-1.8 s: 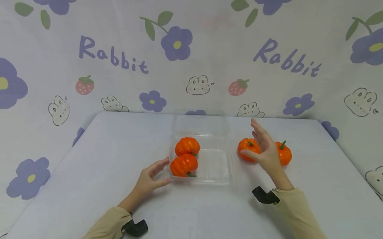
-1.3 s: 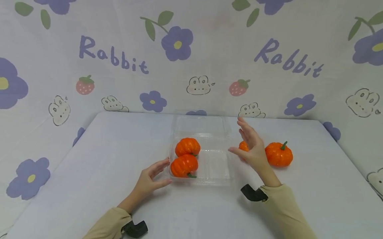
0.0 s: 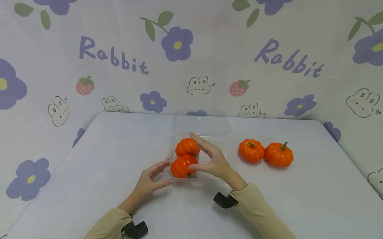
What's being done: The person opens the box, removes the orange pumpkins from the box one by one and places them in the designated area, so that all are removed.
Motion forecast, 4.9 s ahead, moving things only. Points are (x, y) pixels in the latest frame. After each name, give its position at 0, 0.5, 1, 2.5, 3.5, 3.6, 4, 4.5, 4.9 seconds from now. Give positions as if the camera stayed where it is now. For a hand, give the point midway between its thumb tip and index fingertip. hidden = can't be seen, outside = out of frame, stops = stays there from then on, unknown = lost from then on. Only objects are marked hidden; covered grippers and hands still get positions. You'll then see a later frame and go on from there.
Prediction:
right hand: (194, 148) (189, 159) (189, 163) (191, 164) (193, 157) (194, 156) (195, 154) stops

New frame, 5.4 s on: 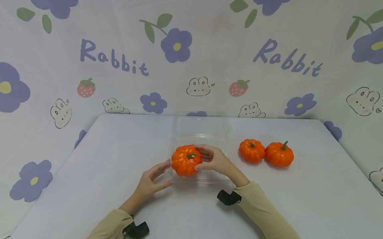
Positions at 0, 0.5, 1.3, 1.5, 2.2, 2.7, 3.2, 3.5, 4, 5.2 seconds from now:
small orange pumpkin: (187, 161) (187, 162) (189, 160) (190, 160) (196, 161) (211, 161) (226, 165) (234, 169) (251, 171) (262, 174)
right hand: (196, 153) (196, 154) (198, 151) (200, 151) (204, 153) (219, 152) (233, 156) (239, 160) (255, 164) (265, 167)

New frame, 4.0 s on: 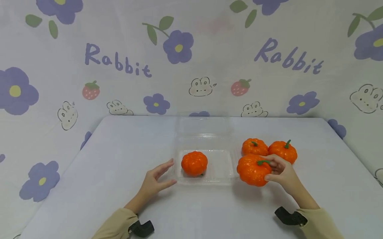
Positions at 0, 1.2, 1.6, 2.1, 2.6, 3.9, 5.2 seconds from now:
small orange pumpkin: (254, 170) (265, 172) (264, 174) (262, 173) stops
right hand: (258, 162) (268, 166) (266, 167) (266, 167) (264, 167) (263, 166) (264, 154)

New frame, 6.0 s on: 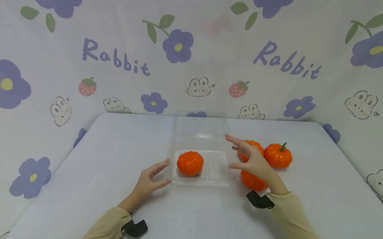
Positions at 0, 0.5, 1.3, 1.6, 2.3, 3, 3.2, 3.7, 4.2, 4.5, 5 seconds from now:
small orange pumpkin: (190, 163) (190, 163) (190, 163) (190, 163) (191, 163) (190, 163) (191, 163) (191, 160) (193, 159) (193, 161) (197, 158)
right hand: (227, 148) (217, 150) (200, 152) (197, 156) (195, 162) (195, 160) (196, 156) (195, 157) (199, 156) (199, 157) (202, 151)

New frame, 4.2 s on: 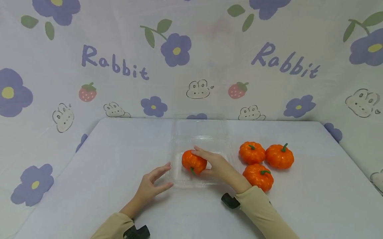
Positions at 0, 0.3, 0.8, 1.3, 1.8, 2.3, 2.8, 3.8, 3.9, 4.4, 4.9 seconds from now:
small orange pumpkin: (194, 162) (193, 163) (198, 161) (199, 158) (200, 157) (206, 157) (218, 156) (255, 152) (257, 153) (283, 156) (294, 163)
right hand: (199, 159) (199, 160) (202, 153) (204, 152) (206, 151) (212, 150) (224, 150) (256, 145) (258, 145) (282, 148) (289, 155)

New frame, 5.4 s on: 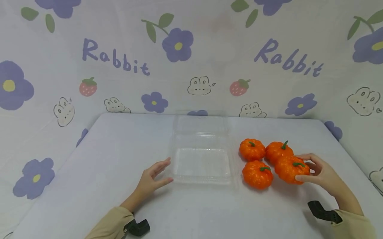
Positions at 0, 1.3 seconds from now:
small orange pumpkin: (292, 170) (288, 178)
right hand: (288, 163) (285, 170)

